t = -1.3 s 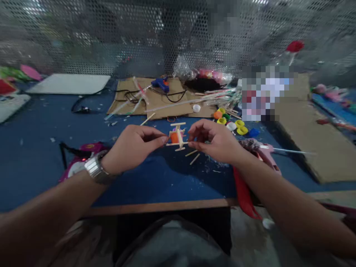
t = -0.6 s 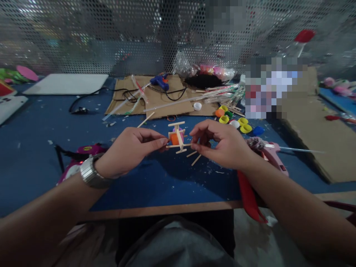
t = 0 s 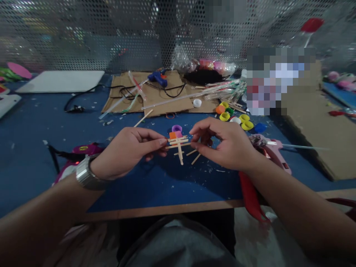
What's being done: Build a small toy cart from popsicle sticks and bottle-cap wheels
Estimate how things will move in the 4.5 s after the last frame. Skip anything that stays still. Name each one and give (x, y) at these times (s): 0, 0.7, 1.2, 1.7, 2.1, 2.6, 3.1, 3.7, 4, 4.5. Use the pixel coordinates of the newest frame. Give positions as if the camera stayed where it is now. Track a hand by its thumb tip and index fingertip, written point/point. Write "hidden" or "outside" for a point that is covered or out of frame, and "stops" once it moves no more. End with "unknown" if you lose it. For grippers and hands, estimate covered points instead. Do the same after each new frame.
wooden stick cart frame with orange and pink caps: (178, 145) (171, 150) (169, 152) (167, 152) (166, 160) (169, 165) (171, 160) (173, 159) (176, 158) (177, 159)
short wooden stick: (179, 145) (188, 136) (181, 142) (179, 144) (181, 144) (187, 150) (184, 147) (187, 137) (182, 142) (180, 142)
left hand: (172, 143)/(169, 145) (167, 139)/(166, 139) (167, 143)/(168, 144) (166, 142)/(165, 143) (168, 143)/(164, 147) (177, 149)/(167, 151) (176, 144)/(165, 152) (173, 143)/(164, 148) stops
right hand: (193, 145)/(189, 136) (207, 137)/(204, 129) (197, 143)/(194, 137) (194, 147)/(190, 141) (192, 149)/(186, 146) (188, 157)/(182, 155) (188, 154)/(184, 152) (190, 138)/(191, 140) (185, 145)/(187, 148) (188, 147)/(183, 149)

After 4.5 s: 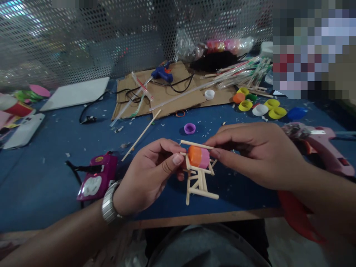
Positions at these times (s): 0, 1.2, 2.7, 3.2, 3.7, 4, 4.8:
wooden stick cart frame with orange and pink caps: (199, 170) (197, 170) (198, 170) (198, 169) (198, 170) (191, 166) (181, 153)
short wooden stick: (199, 145) (200, 146) (200, 146) (200, 147) (199, 148) (200, 143) (204, 127)
left hand: (192, 154)/(183, 153) (192, 154)/(182, 155) (191, 154)/(181, 155) (192, 154)/(182, 154) (194, 155)/(179, 156) (193, 155)/(180, 154) (183, 148)/(172, 146)
right hand: (208, 152)/(203, 153) (215, 155)/(202, 157) (217, 152)/(204, 154) (216, 153)/(204, 155) (216, 152)/(203, 152) (219, 144)/(206, 146) (220, 125)/(222, 144)

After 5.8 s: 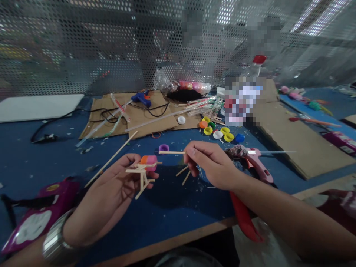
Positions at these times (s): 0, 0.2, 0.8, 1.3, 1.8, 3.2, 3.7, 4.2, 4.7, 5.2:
wooden stick cart frame with orange and pink caps: (145, 171) (146, 169) (156, 169) (159, 166) (160, 167) (158, 175) (159, 174) (150, 174) (150, 175) (140, 166)
short wooden stick: (173, 153) (170, 159) (162, 189) (162, 191) (163, 192) (173, 218) (168, 211) (168, 209) (166, 201) (165, 197)
left hand: (144, 168)/(143, 160) (144, 170)/(143, 160) (145, 166)/(143, 169) (146, 164)/(144, 168) (146, 166)/(143, 170) (149, 170)/(147, 174) (148, 170)/(145, 174) (135, 171)/(139, 168) (152, 174)/(148, 171) (141, 164)/(140, 163)
right hand: (184, 148)/(187, 165) (184, 154)/(186, 168) (173, 187)/(174, 188) (173, 190)/(173, 190) (174, 190)/(175, 190) (181, 209)/(180, 211) (179, 206)/(180, 207) (178, 205)/(180, 205) (178, 199)/(178, 198) (177, 193)/(177, 193)

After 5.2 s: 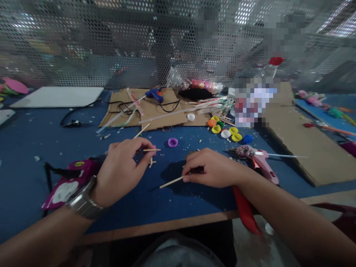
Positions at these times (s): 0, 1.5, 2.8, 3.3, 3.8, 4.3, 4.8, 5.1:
short wooden stick: (172, 182) (181, 185) hidden hidden hidden hidden hidden hidden
purple bottle cap: (173, 142) (173, 142) (173, 142) (173, 144) (176, 152) (171, 162) (153, 152) (151, 153)
red utility knife: (245, 208) (245, 208) (189, 141) (174, 138) (185, 140) (182, 147) (175, 151) (173, 160)
left hand: (153, 151)/(152, 151) (187, 172)/(189, 186) (171, 177)/(176, 171) (170, 175)/(171, 173) (176, 169)/(173, 166) (175, 165)/(178, 166) (156, 155)/(161, 151) (153, 158)/(157, 155)
right hand: (183, 180)/(183, 181) (192, 155)/(198, 162) (188, 147)/(191, 146) (174, 147)/(176, 145) (177, 161)/(176, 146) (175, 173)/(172, 155) (189, 149)/(170, 161) (182, 159)/(177, 175)

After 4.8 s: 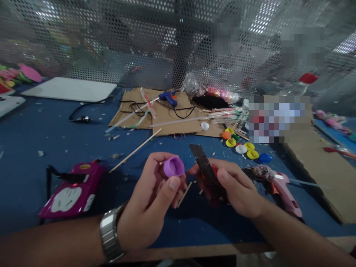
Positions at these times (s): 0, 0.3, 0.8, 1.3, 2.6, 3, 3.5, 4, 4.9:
purple bottle cap: (174, 168) (173, 169) (173, 167) (178, 176) (173, 194) (172, 202) (178, 202) (175, 204) (171, 203)
red utility knife: (210, 177) (205, 186) (203, 188) (204, 187) (203, 206) (206, 212) stops
left hand: (177, 172)/(181, 165) (175, 176)/(176, 170) (178, 172)/(175, 165) (187, 180)/(181, 170) (202, 215)/(189, 196) (202, 228)/(188, 204) (203, 230)/(191, 209) (203, 225)/(190, 206) (201, 221)/(184, 207)
right hand: (216, 170)/(189, 177) (209, 182)/(197, 196) (206, 177)/(192, 182) (203, 178)/(193, 188) (202, 233)/(209, 225) (207, 248)/(214, 235) (206, 244)/(212, 238) (208, 246)/(211, 240) (208, 243)/(216, 237)

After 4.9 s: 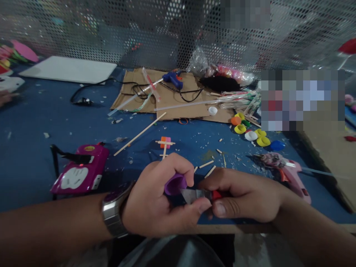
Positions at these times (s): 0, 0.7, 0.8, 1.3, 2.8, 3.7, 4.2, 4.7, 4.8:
purple bottle cap: (175, 185) (182, 181) (188, 181) (179, 183) (175, 167) (176, 163) (180, 162) (189, 174) (194, 178)
red utility knife: (213, 195) (212, 190) (211, 191) (214, 192) (214, 182) (210, 174) (215, 174) (230, 160) (233, 160)
left hand: (206, 202)/(190, 188) (203, 190)/(196, 185) (204, 194)/(197, 190) (215, 202)/(193, 184) (208, 184)/(189, 168) (202, 170)/(188, 162) (199, 171)/(194, 157) (198, 178)/(200, 188) (202, 181)/(201, 195)
right hand: (213, 223)/(221, 218) (209, 210)/(211, 215) (207, 212)/(210, 217) (211, 213)/(216, 218) (205, 204)/(222, 197) (196, 196)/(211, 187) (197, 202)/(220, 186) (205, 177)/(205, 167) (205, 180)/(202, 166)

